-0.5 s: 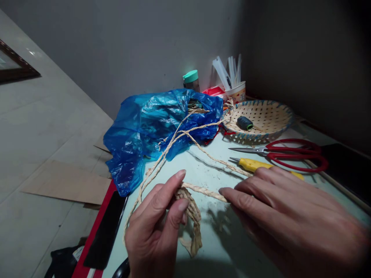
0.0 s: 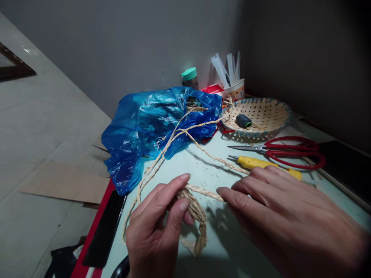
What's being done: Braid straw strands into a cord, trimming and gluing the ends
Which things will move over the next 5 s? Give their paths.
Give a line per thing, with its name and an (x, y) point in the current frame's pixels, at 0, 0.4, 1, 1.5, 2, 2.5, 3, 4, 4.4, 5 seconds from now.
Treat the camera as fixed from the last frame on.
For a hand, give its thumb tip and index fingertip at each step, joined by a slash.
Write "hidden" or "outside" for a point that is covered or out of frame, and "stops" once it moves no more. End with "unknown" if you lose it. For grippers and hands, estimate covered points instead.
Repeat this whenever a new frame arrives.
long twisted straw cord: (204, 151) (206, 152) (207, 154) (209, 156) (208, 158) (204, 157) (205, 156) (210, 156) stops
braided straw bundle: (196, 209) (201, 209) (201, 205) (202, 206) (200, 205) (196, 201) (201, 206) (206, 199) (206, 192) (203, 203)
left hand: (183, 195)/(188, 174) (184, 195)/(185, 178) (183, 193)/(186, 180) (182, 193)/(184, 180) (182, 193)/(184, 181) (189, 197)/(187, 184) (189, 201)/(192, 191) (205, 201)/(205, 190) (199, 193)/(196, 174) (197, 195)/(196, 199)
right hand: (239, 202)/(222, 203) (237, 202)/(223, 207) (231, 211)/(225, 218) (228, 214)/(224, 222) (226, 215)/(218, 217) (210, 217)/(201, 187) (212, 217)/(205, 199) (219, 207)/(206, 204) (228, 202)/(211, 190) (245, 235)/(206, 198)

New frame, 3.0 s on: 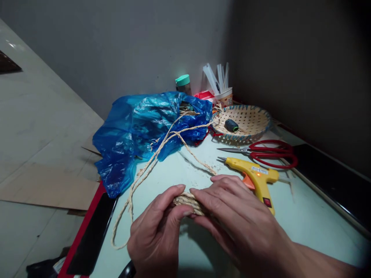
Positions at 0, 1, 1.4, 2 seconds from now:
braided straw bundle: (189, 202) (194, 196) (194, 190) (191, 200)
left hand: (178, 199)/(181, 188) (194, 198)/(193, 187) (188, 191)/(186, 174) (186, 192)/(185, 197)
right hand: (199, 212)/(193, 195) (206, 204)/(195, 201) (214, 198)/(199, 188) (226, 225)/(194, 195)

